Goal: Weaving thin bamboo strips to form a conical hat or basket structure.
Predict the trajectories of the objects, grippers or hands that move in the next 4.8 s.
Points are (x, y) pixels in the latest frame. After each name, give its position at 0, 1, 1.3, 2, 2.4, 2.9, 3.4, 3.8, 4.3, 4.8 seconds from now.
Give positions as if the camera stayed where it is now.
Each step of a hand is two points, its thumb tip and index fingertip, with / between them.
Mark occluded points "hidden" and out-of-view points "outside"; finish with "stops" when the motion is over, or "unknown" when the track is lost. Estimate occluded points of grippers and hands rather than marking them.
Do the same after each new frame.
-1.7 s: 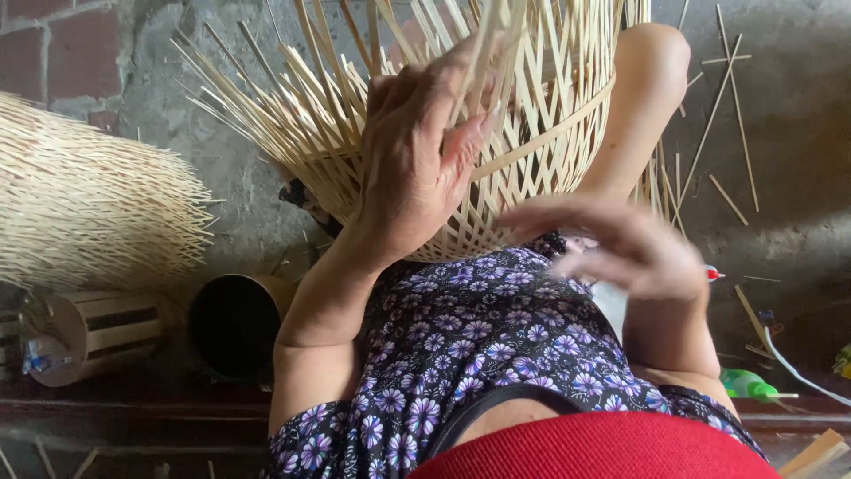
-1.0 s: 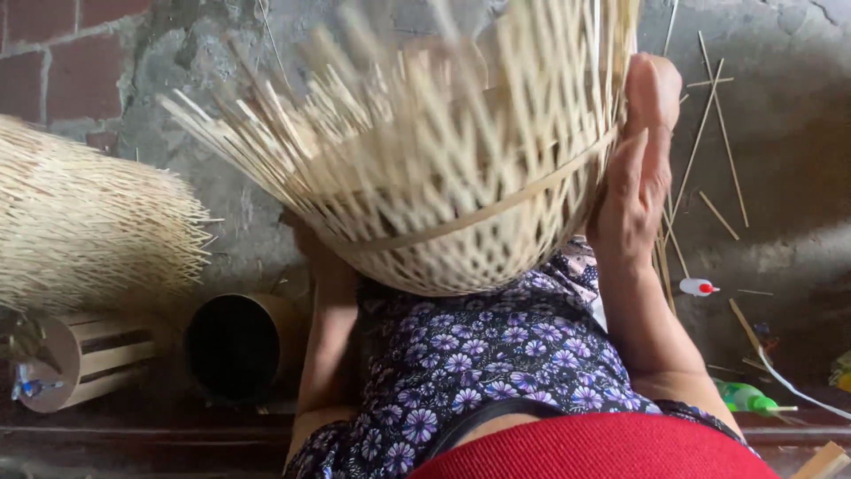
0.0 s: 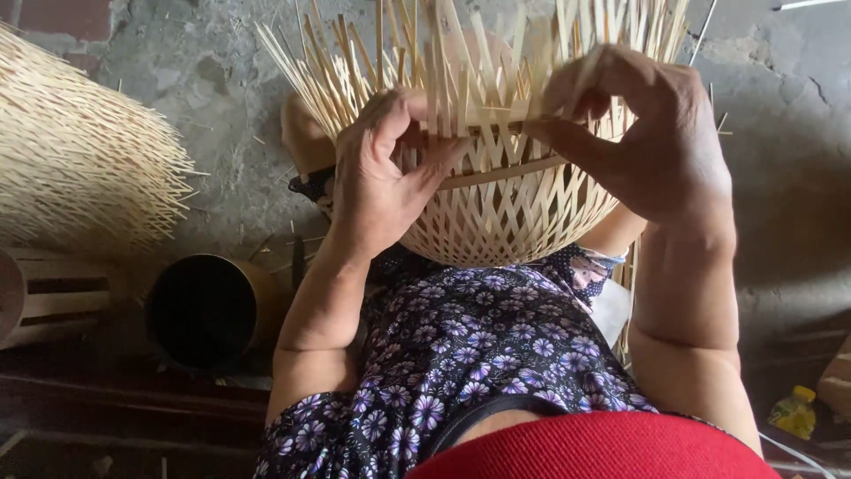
woven bamboo basket: (489, 146) (491, 143) (492, 143) (499, 144) (499, 143) (500, 146) (505, 142) stops
left hand: (462, 139)/(442, 124) (503, 132)/(491, 80) (498, 128)/(504, 110) (543, 134)/(545, 111) (543, 123)/(567, 108) (560, 129)/(570, 108) (560, 124)/(572, 95) (554, 145)/(570, 79) (555, 124)/(572, 103) (557, 129)/(586, 97)
right hand: (512, 128)/(549, 111) (542, 146)/(558, 129) (552, 113)/(563, 97) (596, 122)/(597, 89) (581, 108)/(586, 86) (593, 111)/(600, 113) (588, 110)/(607, 105) (599, 132)/(608, 104) (594, 123)/(608, 117) (610, 113)/(618, 91)

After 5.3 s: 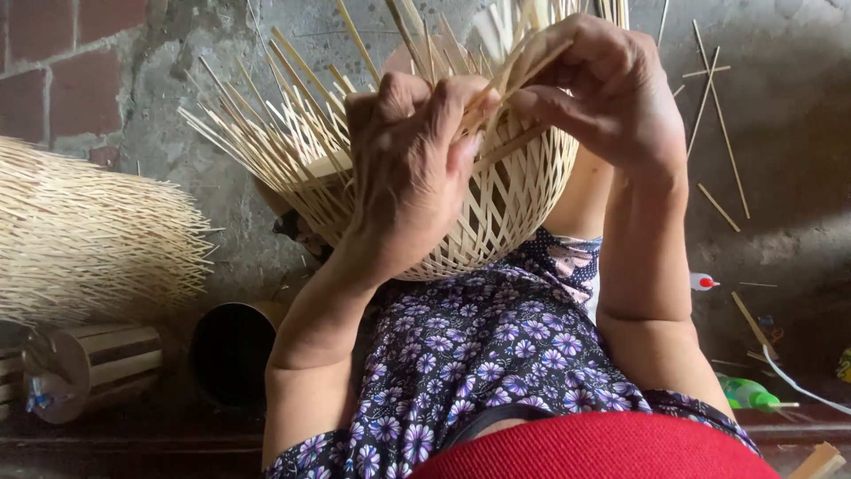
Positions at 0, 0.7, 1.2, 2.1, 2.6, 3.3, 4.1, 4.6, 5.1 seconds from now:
woven bamboo basket: (432, 160) (436, 159) (437, 154) (429, 152) (427, 161) (408, 158) (403, 177) (411, 181) (408, 184)
left hand: (478, 129)/(486, 97) (478, 137)/(487, 99) (480, 128)/(485, 78) (467, 117)/(456, 63) (367, 163)/(325, 135) (245, 191)/(227, 168) (314, 192)/(293, 178) (418, 168)/(386, 148) (422, 170)/(396, 149)
right hand: (524, 101)/(530, 80) (517, 109)/(525, 93) (522, 86)/(537, 85) (508, 77)/(529, 75) (547, 172)/(553, 193) (580, 69)/(566, 27) (536, 92)/(529, 76) (439, 152)/(432, 86) (445, 152)/(446, 143)

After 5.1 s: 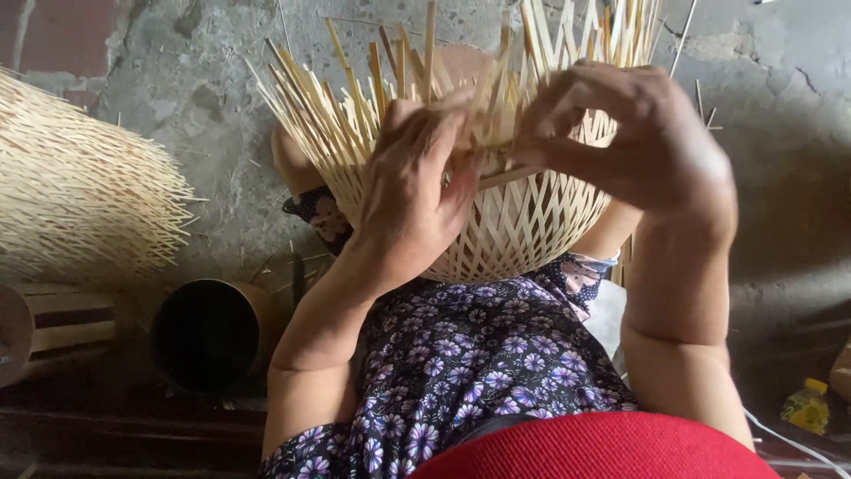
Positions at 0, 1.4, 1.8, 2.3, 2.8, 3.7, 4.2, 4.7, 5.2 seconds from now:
woven bamboo basket: (476, 162) (491, 157) (495, 152) (493, 154) (487, 160) (461, 155) (471, 169) (484, 170) (481, 167)
left hand: (488, 153)/(474, 125) (536, 152)/(519, 81) (541, 142)/(545, 124) (527, 128)/(532, 90) (534, 134)/(547, 102) (276, 137)/(253, 122) (281, 152)/(257, 131) (474, 167)/(448, 107) (482, 174)/(465, 148)
right hand: (523, 138)/(528, 128) (582, 131)/(590, 117) (568, 115)/(575, 89) (577, 122)/(586, 111) (612, 133)/(614, 124) (652, 88)/(638, 45) (663, 107)/(674, 65) (530, 132)/(546, 79) (525, 142)/(534, 106)

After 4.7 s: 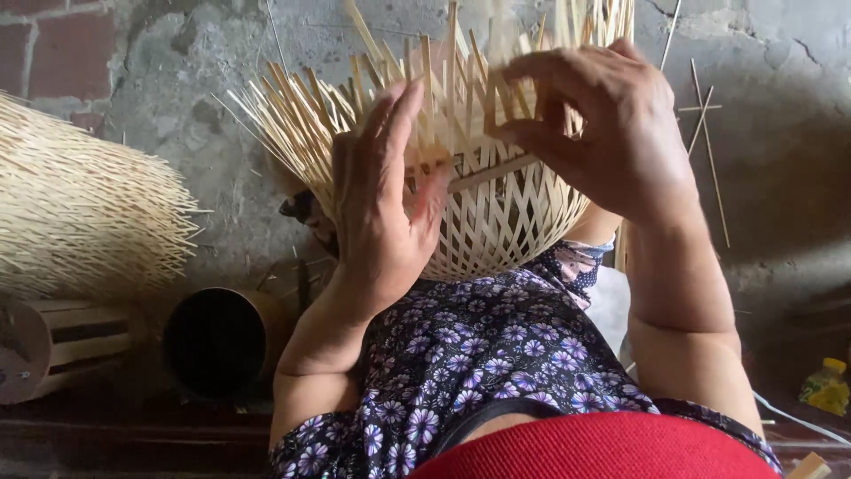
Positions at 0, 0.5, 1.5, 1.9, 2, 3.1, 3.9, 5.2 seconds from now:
left hand: (450, 160)/(412, 101) (459, 166)/(438, 141) (459, 166)/(446, 141) (457, 165)/(444, 143) (458, 164)/(446, 144) (484, 153)/(464, 127) (489, 144)/(484, 139) (501, 144)/(500, 145)
right hand: (503, 121)/(514, 65) (498, 132)/(505, 94) (505, 137)/(504, 88) (510, 140)/(521, 129) (500, 145)/(506, 126) (512, 130)/(514, 100) (522, 100)/(538, 82) (530, 102)/(535, 91)

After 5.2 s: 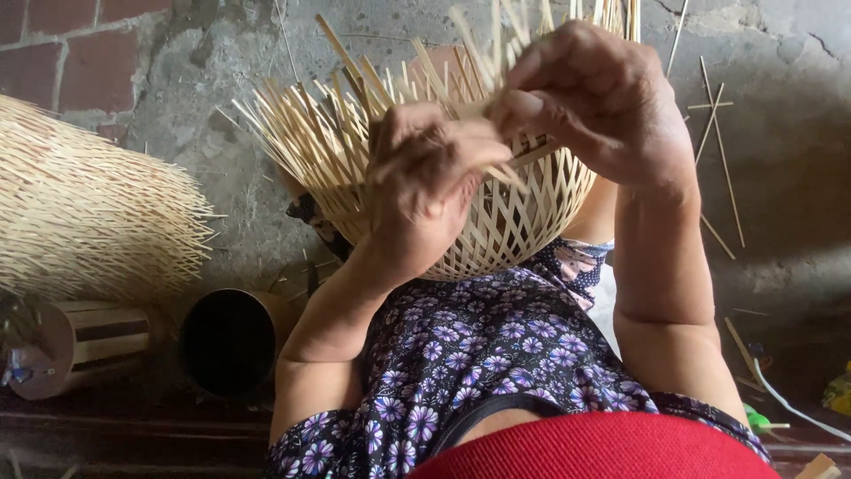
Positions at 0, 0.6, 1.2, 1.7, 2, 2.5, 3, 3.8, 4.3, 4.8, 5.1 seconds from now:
left hand: (499, 146)/(497, 146) (497, 136)/(479, 91) (504, 149)/(504, 126) (506, 151)/(503, 133) (502, 151)/(499, 136) (509, 141)/(497, 135) (489, 152)/(482, 103) (507, 155)/(502, 131) (501, 152)/(501, 128) (398, 165)/(265, 121) (284, 242)/(216, 157)
right hand: (522, 103)/(525, 93) (541, 104)/(551, 48) (524, 135)/(512, 99) (507, 126)/(505, 114) (527, 134)/(538, 134) (530, 116)/(539, 113) (543, 157)/(546, 144) (535, 133)/(547, 117) (564, 140)/(570, 127) (679, 61)/(679, 35) (611, 87)/(603, 49)

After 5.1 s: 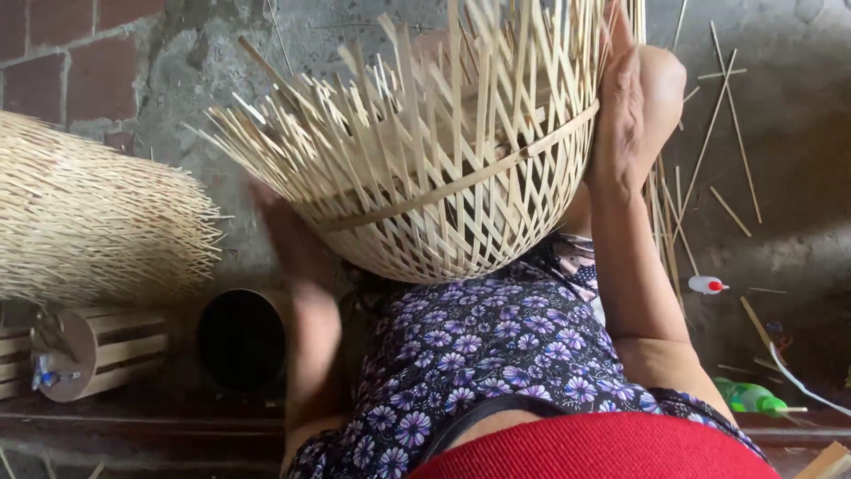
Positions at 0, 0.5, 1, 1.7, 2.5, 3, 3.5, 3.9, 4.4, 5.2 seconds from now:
woven bamboo basket: (445, 162) (436, 163) (434, 168) (435, 179) (436, 182) (441, 186) (458, 178) (457, 179) (467, 178) (478, 181)
left hand: (288, 245)/(212, 165) (287, 188)/(266, 170) (435, 256)/(391, 217) (453, 158)/(405, 100) (466, 152)/(435, 114) (483, 158)/(463, 136) (488, 145)/(491, 128) (506, 152)/(513, 146) (504, 151)/(505, 136) (503, 150)/(503, 124)
right hand: (630, 62)/(621, 18) (612, 81)/(614, 26) (618, 78)/(628, 27) (495, 122)/(487, 65) (488, 147)/(503, 116) (509, 132)/(513, 116) (527, 123)/(529, 90) (509, 106)/(519, 50) (524, 147)/(530, 114) (550, 143)/(565, 130)

